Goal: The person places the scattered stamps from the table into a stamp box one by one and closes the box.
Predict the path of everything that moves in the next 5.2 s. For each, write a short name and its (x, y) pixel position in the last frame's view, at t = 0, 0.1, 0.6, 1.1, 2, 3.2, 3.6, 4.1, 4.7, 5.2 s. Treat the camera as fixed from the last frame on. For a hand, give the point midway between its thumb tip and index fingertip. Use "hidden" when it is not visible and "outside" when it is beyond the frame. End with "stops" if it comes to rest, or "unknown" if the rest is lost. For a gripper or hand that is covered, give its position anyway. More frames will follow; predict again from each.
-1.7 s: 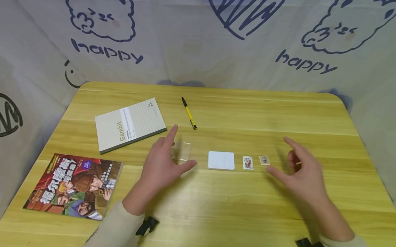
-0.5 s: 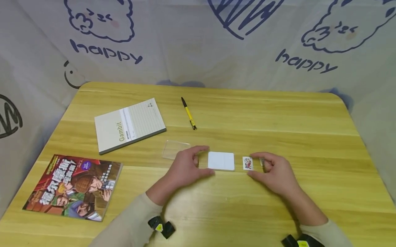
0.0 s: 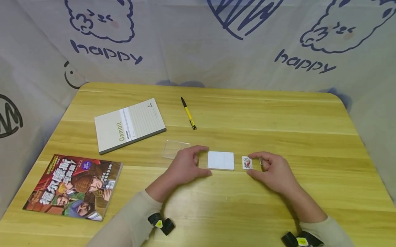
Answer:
white stamp with red picture: (247, 163) (247, 163) (247, 163) (246, 161) (222, 159) (217, 159) stops
right hand: (243, 162) (243, 162) (243, 162) (242, 161) (221, 159) (215, 160) (220, 159) (236, 159) (255, 158) (259, 159)

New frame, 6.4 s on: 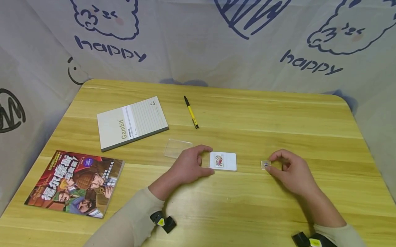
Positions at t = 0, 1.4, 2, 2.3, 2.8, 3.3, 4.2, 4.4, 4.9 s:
small tan stamp: (265, 165) (235, 163) (233, 161) stops
left hand: (212, 159) (212, 159) (212, 159) (212, 159) (212, 159) (212, 159) (186, 149) (179, 147) (178, 150)
right hand: (263, 162) (232, 158) (231, 158) (230, 157) (230, 157) (230, 160) stops

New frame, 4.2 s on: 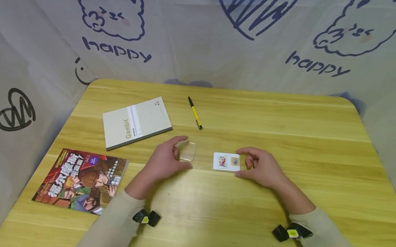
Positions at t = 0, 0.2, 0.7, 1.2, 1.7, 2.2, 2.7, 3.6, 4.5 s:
clear plastic box lid: (184, 151) (183, 150) (184, 152) (186, 155) (197, 154) (215, 158) (226, 160) stops
left hand: (189, 149) (182, 148) (181, 150) (183, 154) (194, 153) (210, 156) (219, 158) stops

